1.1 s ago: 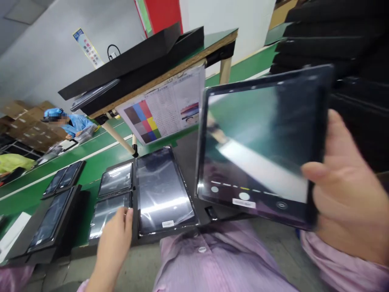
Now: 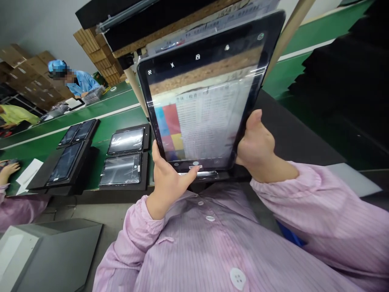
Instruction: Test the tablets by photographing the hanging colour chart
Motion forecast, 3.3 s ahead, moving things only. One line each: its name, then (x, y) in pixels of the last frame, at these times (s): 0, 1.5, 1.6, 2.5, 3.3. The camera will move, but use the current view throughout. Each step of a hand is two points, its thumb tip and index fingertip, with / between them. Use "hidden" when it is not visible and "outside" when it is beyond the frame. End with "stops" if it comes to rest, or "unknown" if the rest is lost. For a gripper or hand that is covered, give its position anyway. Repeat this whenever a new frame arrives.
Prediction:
black tablet with white label: (204, 101) (285, 122) (283, 123) (264, 117) hidden
left hand: (195, 165)/(155, 141) (234, 112)/(238, 104) (239, 114)/(234, 108) (169, 150)/(171, 137) unknown
right hand: (253, 103)/(223, 111) (362, 37)/(295, 58) (333, 53)/(283, 71) (311, 109)/(274, 109) unknown

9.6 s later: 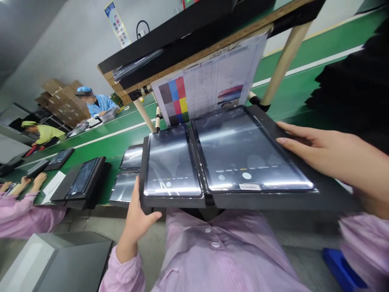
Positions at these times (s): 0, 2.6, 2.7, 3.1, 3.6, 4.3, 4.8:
black tablet with white label: (170, 161) (177, 144) stops
black tablet with white label: (243, 151) (242, 138) stops
black foam tray: (201, 166) (205, 145) stops
white foam strip: hidden hidden (318, 178) (376, 172) outside outside (296, 139)
left hand: (161, 207)/(137, 176) (171, 186)/(176, 178) (171, 185)/(178, 180) (207, 188)/(217, 174) (253, 188)/(259, 172) (213, 188)/(224, 177) (189, 195)/(192, 179)

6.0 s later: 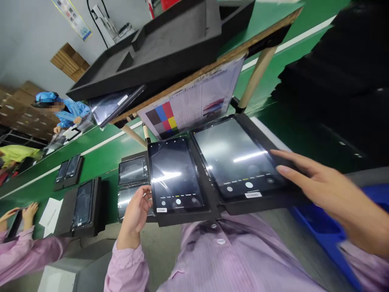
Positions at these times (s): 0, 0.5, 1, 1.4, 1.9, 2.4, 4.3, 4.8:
black tablet with white label: (174, 176) (176, 179) (171, 173) (171, 172) (170, 169) (170, 172) (178, 232) (178, 232)
black tablet with white label: (237, 158) (237, 158) (237, 158) (237, 158) (237, 158) (237, 158) (243, 163) (288, 165)
left hand: (145, 187)/(151, 190) (156, 195)/(153, 179) (149, 191)/(143, 174) (183, 204)/(140, 180) (186, 204)/(140, 179) (188, 208)/(140, 177) (232, 197)/(216, 171) (264, 212)/(228, 179)
right hand: (273, 166)/(267, 152) (232, 203)/(226, 176) (209, 177)/(199, 162) (204, 175)/(192, 164) (205, 175)/(191, 165) (205, 175)/(191, 165) (266, 138)/(257, 124) unknown

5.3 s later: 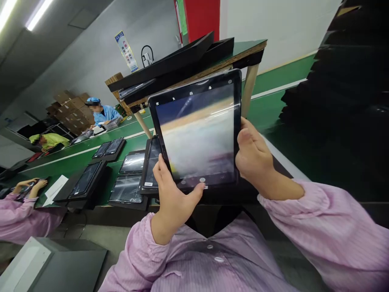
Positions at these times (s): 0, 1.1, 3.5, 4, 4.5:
black tablet with white label: (198, 134) (194, 134) (228, 154) stops
left hand: (200, 180)/(161, 152) (201, 183)/(158, 158) (158, 158)/(163, 154) (168, 161)/(177, 157) (160, 187)/(153, 162)
right hand: (241, 126)/(225, 116) (231, 127)/(213, 135) (260, 143)/(240, 145) unknown

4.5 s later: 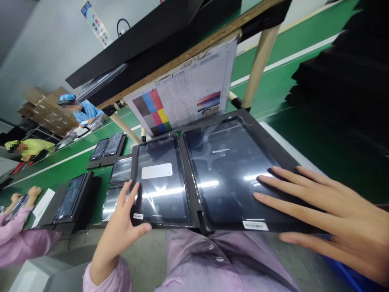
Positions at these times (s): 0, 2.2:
left hand: (152, 218)/(139, 182) outside
right hand: (279, 231)/(256, 197) outside/(352, 270)

